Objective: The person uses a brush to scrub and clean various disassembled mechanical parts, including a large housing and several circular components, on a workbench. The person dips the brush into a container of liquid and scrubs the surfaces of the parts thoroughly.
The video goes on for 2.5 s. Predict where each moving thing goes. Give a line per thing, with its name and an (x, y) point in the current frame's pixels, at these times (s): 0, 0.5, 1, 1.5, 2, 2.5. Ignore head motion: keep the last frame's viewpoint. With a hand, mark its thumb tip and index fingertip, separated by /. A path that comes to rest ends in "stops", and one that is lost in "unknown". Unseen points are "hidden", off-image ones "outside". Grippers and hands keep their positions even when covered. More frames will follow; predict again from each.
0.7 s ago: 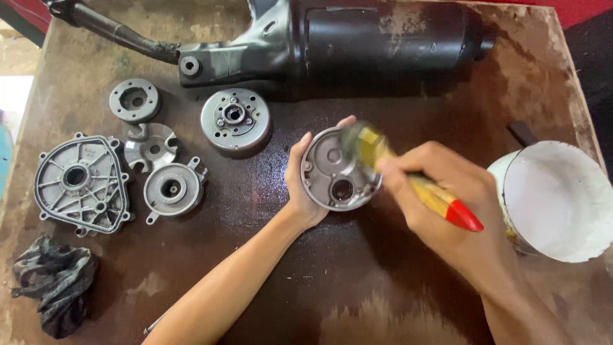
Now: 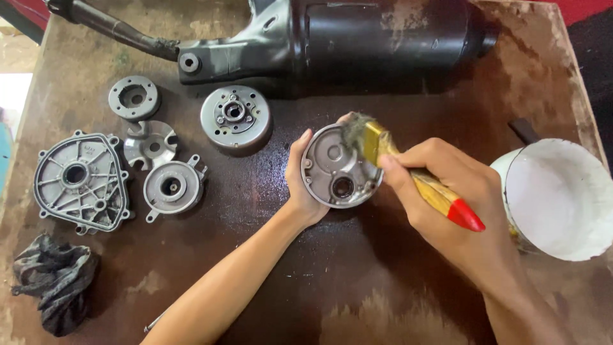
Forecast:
round silver metal cover: (342, 167) (341, 167) (341, 167) (340, 166) (313, 162) (342, 161)
yellow paintbrush with red tip: (414, 175) (413, 179) (395, 198) (406, 206) (594, 161) (598, 179)
left hand: (305, 128)/(353, 115) (306, 130)/(354, 115) (305, 129)/(357, 114) (306, 129)/(355, 115) (281, 129)/(320, 111) (311, 127)/(351, 111)
right hand: (389, 163)/(396, 164) (388, 171)/(391, 171) (365, 196)/(370, 195) (372, 198)/(382, 196) (568, 150)/(580, 161) (561, 142)/(570, 157)

